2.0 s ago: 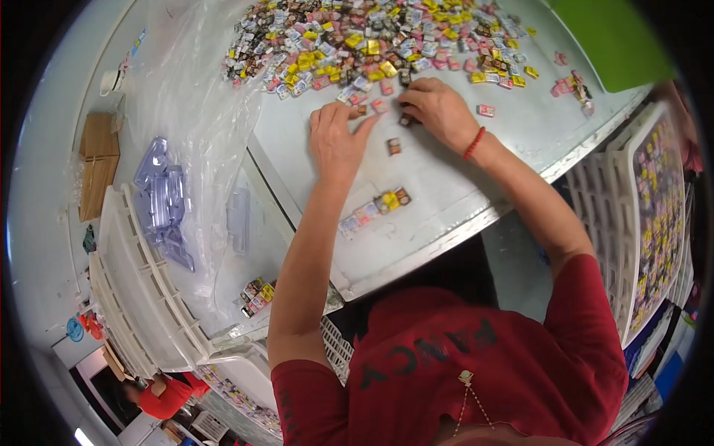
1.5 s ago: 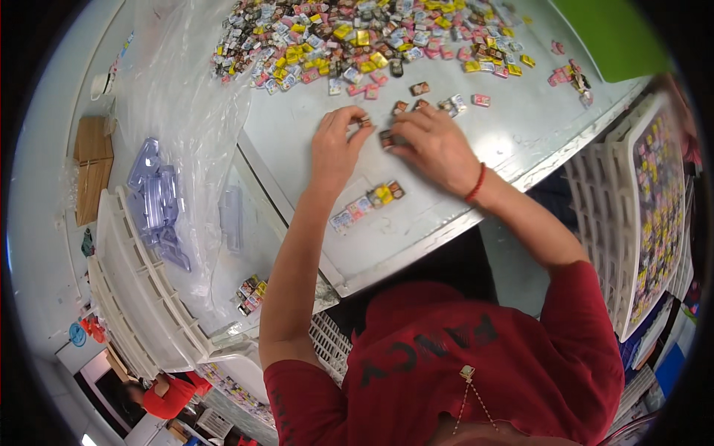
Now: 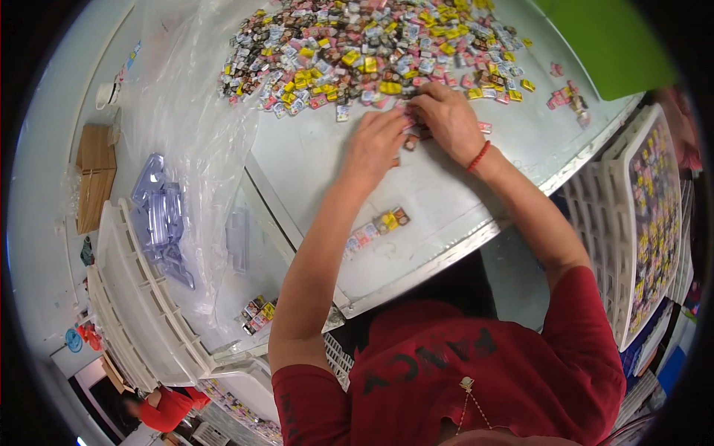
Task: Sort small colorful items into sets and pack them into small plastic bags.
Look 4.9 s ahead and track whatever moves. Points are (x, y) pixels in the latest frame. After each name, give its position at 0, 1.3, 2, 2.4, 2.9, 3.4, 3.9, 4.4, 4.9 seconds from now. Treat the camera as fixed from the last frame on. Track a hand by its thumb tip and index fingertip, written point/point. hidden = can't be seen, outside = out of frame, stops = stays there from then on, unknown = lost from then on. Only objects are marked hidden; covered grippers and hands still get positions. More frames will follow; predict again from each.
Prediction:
small brown eraser: (395, 162) (395, 162) (395, 162) (395, 162) (395, 162) (365, 152) (366, 144) (354, 143) hidden
small pink eraser: hidden hidden hidden (340, 152) (346, 158) (351, 156) (356, 148) hidden hidden
small pale blue eraser: hidden (449, 99) (397, 130) (375, 141) (375, 142) (378, 144) (382, 145) (390, 141) (369, 204)
left hand: (402, 136)/(405, 118) (395, 135)/(393, 121) (317, 151)/(314, 137) (348, 164)/(340, 144) (360, 162)/(347, 145) (360, 162)/(350, 149) (371, 157)/(355, 143) (362, 150)/(356, 140) (362, 218)/(359, 208)
right hand: (417, 110)/(415, 102) (450, 110)/(450, 95) (401, 135)/(396, 121) (390, 149)/(386, 134) (391, 144)/(378, 131) (388, 146)/(378, 136) (391, 149)/(385, 137) (395, 144)/(388, 130) (380, 205)/(366, 196)

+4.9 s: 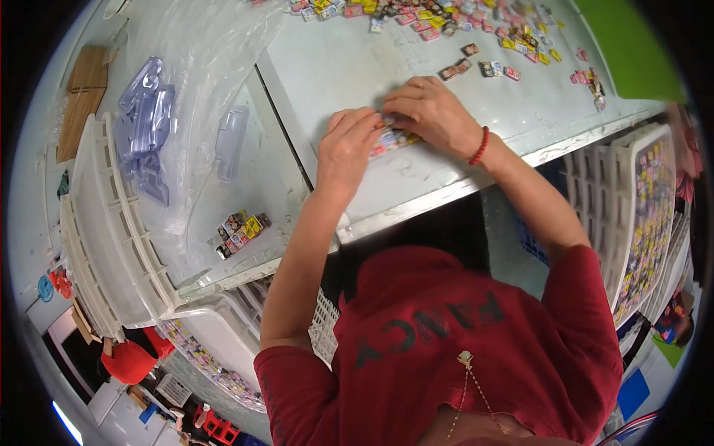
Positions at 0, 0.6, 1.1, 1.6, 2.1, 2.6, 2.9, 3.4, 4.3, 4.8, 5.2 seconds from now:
clear plastic blister tray: (386, 143) (386, 143) (386, 143) (386, 143) (386, 143) (386, 143) (386, 143) (361, 152) (237, 223) (234, 232) (234, 232)
stack of bluish clear trays: (231, 143) (231, 143) (231, 143) (231, 143) (231, 143) (231, 143) (231, 143) (231, 143) (231, 143) (232, 131) (295, 104)
small brown eraser: hidden hidden (379, 133) (379, 133) (379, 133) (379, 133) (379, 133) (355, 137) (226, 214) hidden hidden
small brown eraser: (424, 132) (424, 132) (424, 132) (436, 153) (414, 125) (416, 130) (414, 132) (403, 135) (262, 200) hidden hidden
small pink eraser: hidden hidden hidden hidden hidden hidden (363, 137) (352, 133) (228, 205) hidden hidden
small pale blue eraser: (388, 119) (388, 123) (389, 126) (389, 126) (389, 126) (389, 126) (389, 126) (366, 132) (231, 210) hidden hidden
left hand: (378, 132)/(378, 120) (389, 157)/(382, 131) (395, 177)/(373, 128) (411, 180)/(402, 135) (412, 172)/(409, 131) (414, 176)/(407, 135) (330, 164)/(319, 154) (320, 163)/(314, 153) (212, 226)/(215, 221) (256, 147)/(250, 141) (294, 125)/(291, 122)
right hand: (398, 124)/(387, 109) (402, 154)/(394, 128) (436, 138)/(439, 92) (447, 164)/(441, 147) (423, 134)/(423, 124) (424, 151)/(421, 128) (445, 124)/(442, 111) (413, 134)/(415, 137) (265, 203)/(272, 199) (330, 197)/(328, 186) (340, 162)/(337, 141)

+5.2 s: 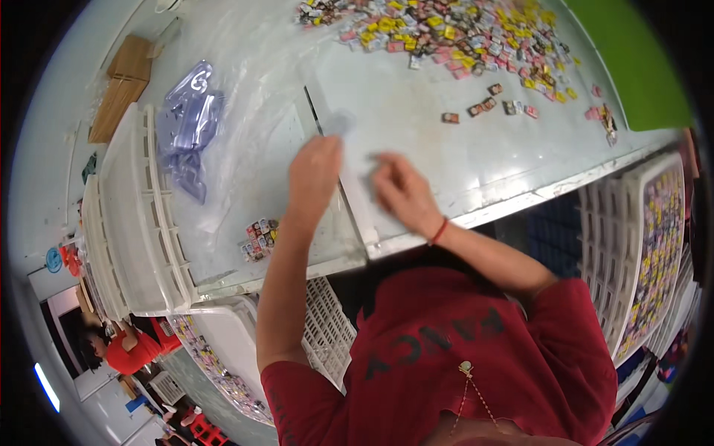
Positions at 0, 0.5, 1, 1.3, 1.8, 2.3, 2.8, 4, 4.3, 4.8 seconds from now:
clear plastic blister tray: hidden hidden hidden hidden (286, 152) (412, 157) (423, 161) stops
stack of bluish clear trays: (335, 128) (357, 135) (340, 132) (328, 135) (293, 129) (272, 165) stops
small brown eraser: (450, 117) (450, 117) (450, 117) (450, 117) (450, 117) (450, 117) (445, 115) (470, 135) hidden hidden
small pale blue eraser: (519, 106) (519, 106) (519, 106) (519, 106) (519, 106) (519, 106) (519, 106) (519, 106) (519, 106) (509, 124)
small black eraser: (509, 107) (509, 107) (509, 107) (509, 107) (509, 107) (509, 107) (500, 110) (480, 137) (492, 139) (483, 149)
left hand: (332, 147)/(330, 144) (364, 154)/(362, 149) (348, 157)/(351, 151) (321, 150)/(320, 150) (295, 147)/(291, 146) (410, 183)/(409, 179) (437, 124)/(445, 111) (477, 149)/(477, 125) (489, 152)/(486, 133) (483, 160)/(479, 145)
right hand: (373, 185)/(371, 166) (386, 145)/(387, 132) (383, 147)/(380, 137) (382, 152)/(377, 141) (308, 139)/(310, 115) (466, 127)/(466, 110) (502, 124)/(503, 104) (502, 121)/(503, 110) (523, 140)/(528, 132) (495, 140)/(504, 136)

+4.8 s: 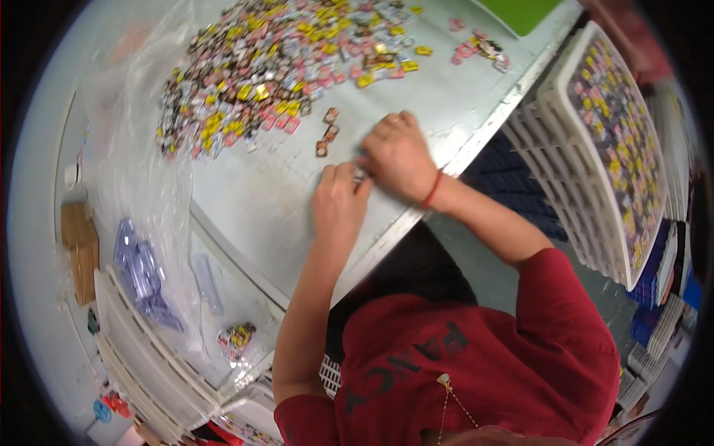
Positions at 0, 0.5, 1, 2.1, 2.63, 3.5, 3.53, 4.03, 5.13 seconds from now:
small pink eraser: (380, 109) (380, 109) (380, 109) (380, 109) (380, 109) (382, 174) (381, 175) (399, 152) (389, 158)
small pink eraser: hidden hidden hidden hidden (395, 148) (409, 146) (409, 146) (418, 144) hidden
small pale blue eraser: (364, 139) (364, 165) (362, 161) hidden (367, 163) stops
small yellow eraser: hidden (423, 52) (399, 132) (378, 156) (378, 156) (378, 156) (378, 156) (378, 156) (379, 166)
left hand: (367, 184)/(353, 174) (364, 182)/(345, 162) (364, 183)/(351, 154) (396, 176)/(380, 157) (357, 209)/(341, 178) (365, 186)/(356, 156) (365, 186)/(356, 155) (370, 185)/(358, 157) (364, 188)/(354, 155)
right hand: (367, 159)/(373, 150) (417, 70)/(416, 61) (409, 136)/(409, 129) (414, 111)/(414, 101) (416, 162)/(406, 131) (399, 170)/(394, 148) (395, 175)/(391, 154) (420, 153)/(413, 137) (398, 168)/(381, 145)

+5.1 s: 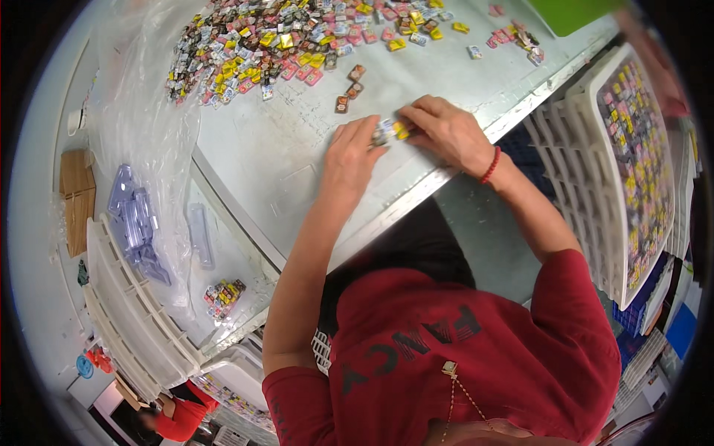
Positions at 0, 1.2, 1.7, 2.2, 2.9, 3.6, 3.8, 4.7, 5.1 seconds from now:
small pink eraser: (409, 126) hidden hidden hidden hidden (328, 176) stops
small pale blue eraser: (387, 128) (343, 153) hidden hidden hidden (301, 194) stops
small black eraser: (379, 138) hidden hidden hidden hidden (296, 200) stops
small yellow eraser: (400, 130) (348, 154) (315, 186) (312, 175) (311, 187) stops
small pale blue eraser: (267, 93) (267, 93) (267, 93) (267, 93) (267, 93) (266, 89) (267, 104) (277, 191) (283, 199)
small brown eraser: (341, 105) (341, 105) (341, 105) (341, 105) (341, 105) (348, 102) (343, 106) (329, 171) hidden
left hand: (379, 153)/(375, 117) (335, 169)/(336, 152) (307, 195)/(303, 181) (307, 186)/(301, 174) (329, 213)/(303, 179) (276, 98)/(275, 86) (271, 107)/(269, 95) (284, 190)/(275, 180) (287, 199)/(280, 187)
right hand: (417, 138)/(404, 111) (371, 153)/(354, 136) (328, 189)/(321, 175) (328, 185)/(319, 170) (340, 211)/(324, 170) (353, 110)/(348, 92) (352, 113)/(345, 97) (341, 183)/(330, 172) (341, 197)/(317, 172)

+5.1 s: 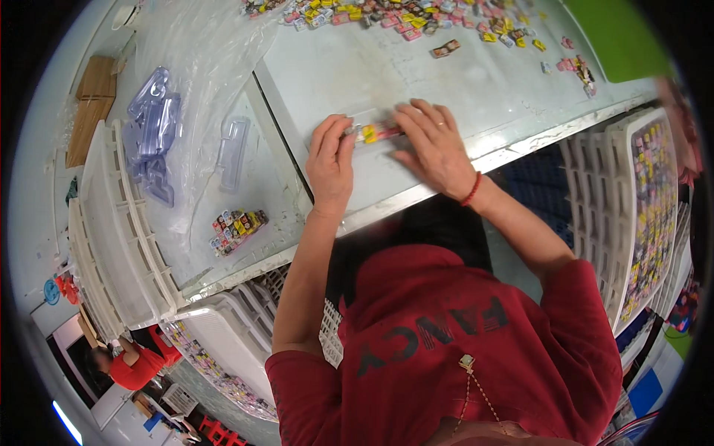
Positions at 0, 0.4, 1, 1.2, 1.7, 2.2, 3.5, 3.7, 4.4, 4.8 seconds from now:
small pink eraser: (394, 130) (394, 130) (391, 129) (390, 130) (394, 106) (396, 111) (397, 116) (397, 128) (414, 109) (420, 120)
small pale blue eraser: (350, 130) (336, 126) (311, 108) stops
left hand: (349, 136)/(346, 121) (338, 132)/(332, 116) (377, 140)/(375, 117) (380, 142)/(376, 119) (381, 136)/(375, 118) (384, 122)/(392, 120) (377, 141)/(367, 121) (382, 127)/(387, 117) (378, 128)/(374, 112) (393, 149)/(391, 123)
right hand: (402, 150)/(393, 116) (398, 140)/(388, 112) (398, 130)/(395, 114) (397, 132)/(395, 116) (395, 108)/(386, 93) (410, 105)/(391, 99) (407, 112)/(396, 102) (407, 127)/(393, 113) (412, 125)/(412, 100) (419, 128)/(421, 112)

